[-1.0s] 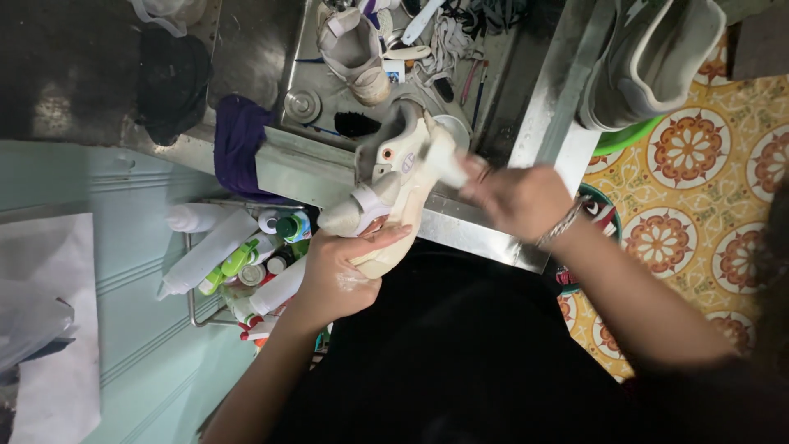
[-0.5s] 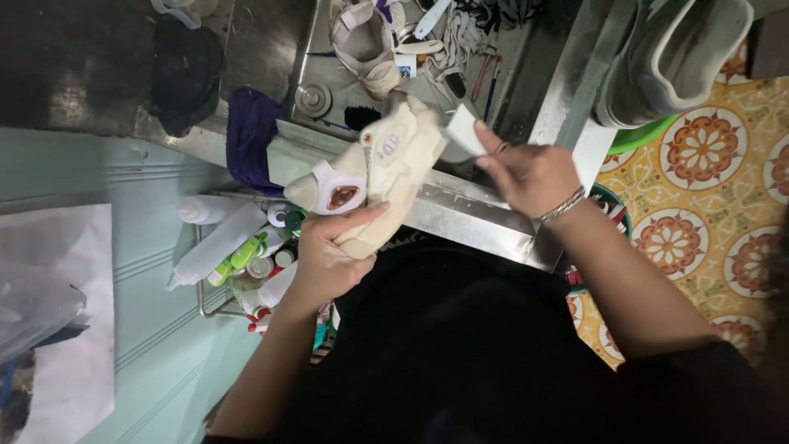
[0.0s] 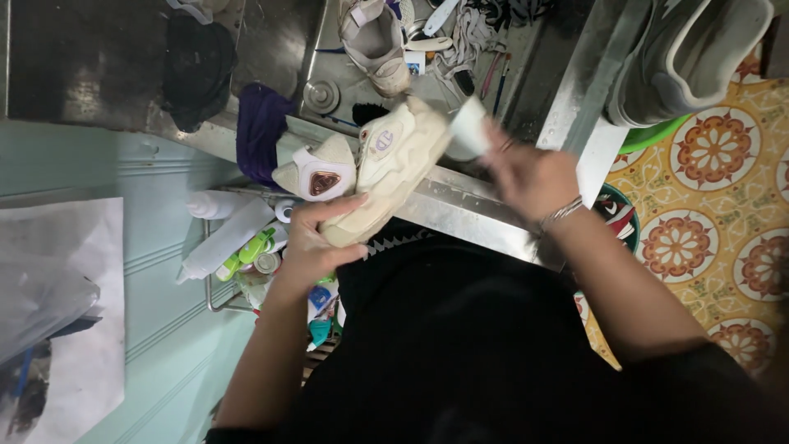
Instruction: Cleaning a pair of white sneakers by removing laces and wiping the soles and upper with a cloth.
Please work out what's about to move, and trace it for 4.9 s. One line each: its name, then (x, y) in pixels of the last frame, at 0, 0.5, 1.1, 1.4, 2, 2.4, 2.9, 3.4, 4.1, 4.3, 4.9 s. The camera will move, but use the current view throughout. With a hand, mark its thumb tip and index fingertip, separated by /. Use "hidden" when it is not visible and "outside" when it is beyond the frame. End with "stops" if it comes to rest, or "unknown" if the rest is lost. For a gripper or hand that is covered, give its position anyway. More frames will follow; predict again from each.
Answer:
cream-white sneaker: (386, 169) (419, 168) (494, 169) (495, 144) (500, 130) (474, 153) (473, 155) (473, 142) (474, 126) (478, 115) (478, 130)
white scrub brush with blue bristles: (469, 127) (487, 147) (560, 169) (576, 156) (520, 167) (536, 144) (536, 127) (503, 167) (526, 136) (522, 133) (555, 95)
left hand: (361, 247)/(365, 200) (410, 210)/(394, 157) (518, 221)/(490, 128) (528, 184)/(502, 145) (513, 171)/(504, 128) (516, 176)/(508, 142) (505, 173)/(498, 138) (500, 168)/(488, 132) (499, 171)/(491, 142) (506, 164)/(496, 133) (510, 166)/(505, 138)
right hand: (485, 158)/(483, 123) (503, 178)/(494, 163) (556, 208)/(569, 170) (575, 198)/(612, 143) (536, 202)/(555, 154) (548, 184)/(560, 166) (547, 166)/(559, 119) (519, 209)/(530, 162) (533, 184)/(561, 135) (526, 190)/(554, 140) (543, 158)/(578, 105)

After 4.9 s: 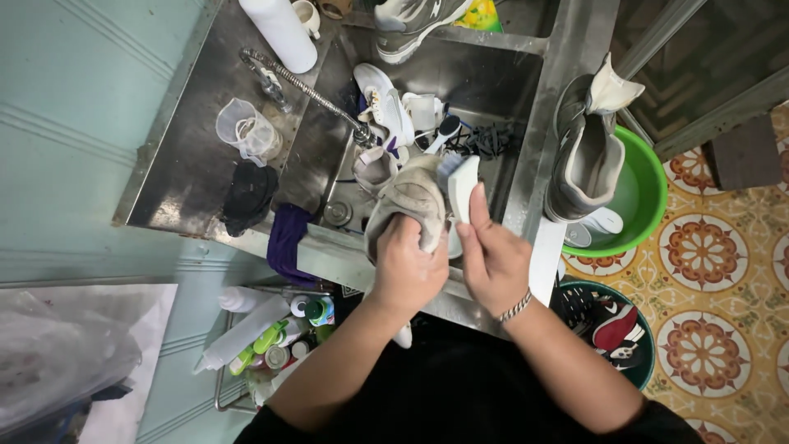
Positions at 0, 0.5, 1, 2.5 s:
cream-white sneaker: (409, 207) (392, 203) (387, 216) (379, 231)
white scrub brush with blue bristles: (460, 184) (439, 211) (443, 181) hidden
left hand: (437, 231)/(427, 211) (414, 229)/(412, 214) (416, 239)/(416, 225) (391, 266)/(380, 223)
right hand: (463, 226)/(475, 189) (451, 251)/(458, 214) (455, 220)/(462, 185) (440, 241)/(452, 234)

